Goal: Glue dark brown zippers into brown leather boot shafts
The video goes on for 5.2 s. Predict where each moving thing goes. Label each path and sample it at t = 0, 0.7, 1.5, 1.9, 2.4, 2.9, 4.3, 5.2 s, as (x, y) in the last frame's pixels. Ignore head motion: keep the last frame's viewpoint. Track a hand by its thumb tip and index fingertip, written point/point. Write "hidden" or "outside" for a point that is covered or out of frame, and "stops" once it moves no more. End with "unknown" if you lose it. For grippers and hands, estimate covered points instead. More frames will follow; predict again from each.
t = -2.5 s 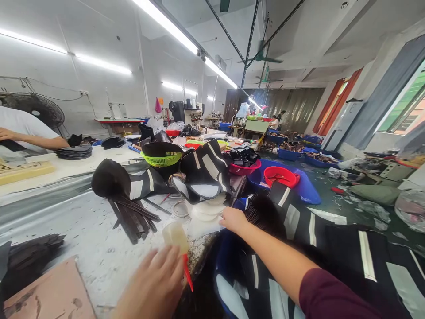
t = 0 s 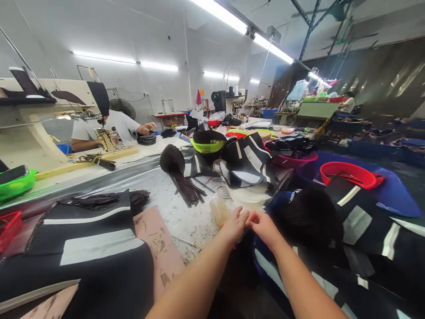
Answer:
dark leather boot upper with white strips: (86, 253) (86, 253) (86, 253) (86, 253) (86, 253) (86, 253) outside outside
white half-round toe reinforcement: hidden (164, 308) outside outside outside outside outside outside
left hand: (246, 209)/(242, 207) outside outside outside outside outside outside outside/(135, 273)
right hand: (243, 216)/(249, 222) outside/(178, 318) (142, 314)/(151, 302) (145, 310)/(152, 300) (146, 310)/(155, 303) (146, 304)/(154, 296) outside (223, 207)/(219, 206)

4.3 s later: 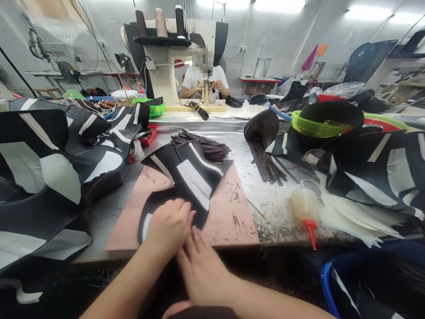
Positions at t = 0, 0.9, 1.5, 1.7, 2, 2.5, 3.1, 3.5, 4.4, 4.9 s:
glue bottle with red nozzle: (306, 209) (331, 191) (256, 167) (253, 168) (253, 166) (252, 166) (250, 181) (249, 190) (255, 202) (262, 214)
dark leather boot upper with white strips: (183, 186) (167, 187) (159, 183) (158, 182) (158, 182) (159, 181) (161, 183) (161, 183) (162, 185) (163, 186)
white half-round toe reinforcement: (149, 225) (120, 188) (119, 185) (120, 185) (120, 185) (120, 185) (121, 184) (123, 184) (125, 186) (126, 187)
left hand: (193, 213)/(189, 211) (210, 214)/(213, 192) (207, 215)/(218, 193) stops
right hand: (165, 315)/(174, 238) (340, 191)/(322, 187) (248, 168)/(254, 167) (244, 168)/(253, 166) (248, 165)/(255, 166) (245, 165)/(255, 166) (248, 180)/(252, 180) (248, 190)/(252, 187) (253, 207)/(257, 193) (265, 213)/(261, 205)

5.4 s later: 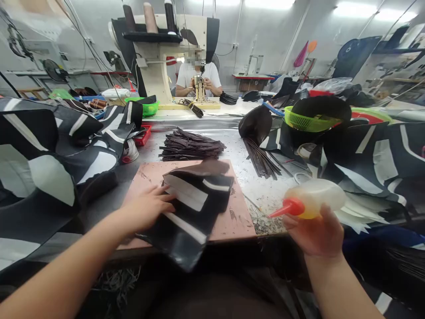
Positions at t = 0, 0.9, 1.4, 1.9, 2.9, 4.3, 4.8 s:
glue bottle with red nozzle: (313, 200) (281, 189) (217, 160) (223, 167) (237, 182) (242, 185) (286, 191)
dark leather boot upper with white strips: (186, 211) (164, 210) (161, 213) (162, 214) (163, 209) (165, 209) (143, 224)
white half-round toe reinforcement: (146, 176) (183, 162) (174, 166) (175, 165) (177, 163) (178, 163) (162, 171)
left hand: (157, 209)/(173, 213) (201, 225)/(199, 195) (204, 223)/(197, 187) (204, 223)/(196, 187) (203, 229)/(198, 186) (204, 228)/(199, 186) (165, 211)/(183, 203)
right hand: (323, 201)/(310, 191) (283, 186)/(274, 177) (211, 162)/(220, 153) unknown

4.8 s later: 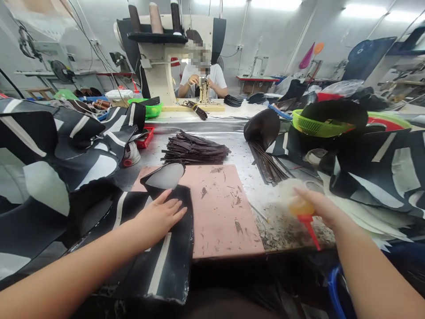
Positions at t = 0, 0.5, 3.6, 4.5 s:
glue bottle with red nozzle: (297, 201) (307, 199) stops
dark leather boot upper with white strips: (143, 235) (214, 160) hidden hidden
white half-round toe reinforcement: (165, 176) (111, 96) hidden hidden
left hand: (167, 221)/(186, 211) (192, 124)/(194, 130) (273, 246)/(294, 241) (335, 208)/(334, 211)
right hand: (293, 186)/(293, 195) (354, 260)/(362, 250) (348, 211)/(328, 200) (359, 211)/(361, 217)

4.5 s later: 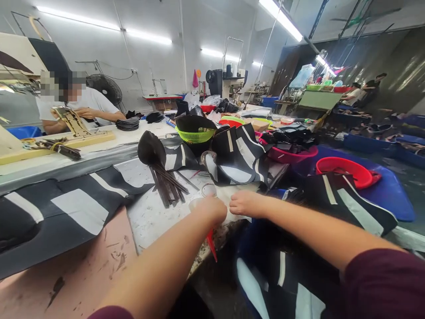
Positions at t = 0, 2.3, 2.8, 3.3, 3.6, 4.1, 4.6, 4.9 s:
dark leather boot upper with white strips: (63, 217) (63, 217) (63, 217) (63, 217) (63, 217) (78, 220) (22, 317) outside
white half-round toe reinforcement: hidden hidden (162, 286) outside outside outside outside outside
right hand: (232, 209)/(236, 213) (302, 143)/(297, 151) (179, 278)/(193, 268) outside outside outside outside outside

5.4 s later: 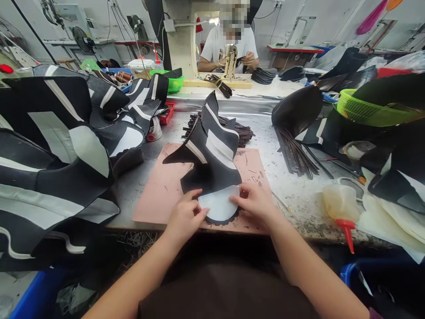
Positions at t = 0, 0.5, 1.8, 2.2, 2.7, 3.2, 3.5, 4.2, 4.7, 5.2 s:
glue bottle with red nozzle: (341, 206) (341, 206) (350, 200) (352, 167) (301, 155) (296, 157) (296, 158) (292, 173) (290, 184) (294, 186)
dark leather boot upper with white strips: (211, 159) (211, 159) (182, 173) (180, 171) (178, 171) (179, 170) stops
white half-round toe reinforcement: (219, 204) (222, 205) (136, 168) (137, 166) (137, 163) stops
left hand: (206, 207)/(199, 216) (206, 214)/(217, 205) (228, 188)/(234, 180) (238, 196)/(248, 178) (236, 200)/(249, 178) (237, 199)/(249, 178) (237, 199)/(249, 178) (239, 202)/(246, 181) stops
right hand: (231, 197)/(235, 199) (234, 188)/(230, 192) (347, 188)/(349, 193) (353, 172)/(338, 170) (289, 156)/(308, 157) (289, 156)/(305, 159) (289, 157)/(307, 160) (289, 172)/(296, 171) (290, 183)/(297, 179) (293, 189)/(304, 183)

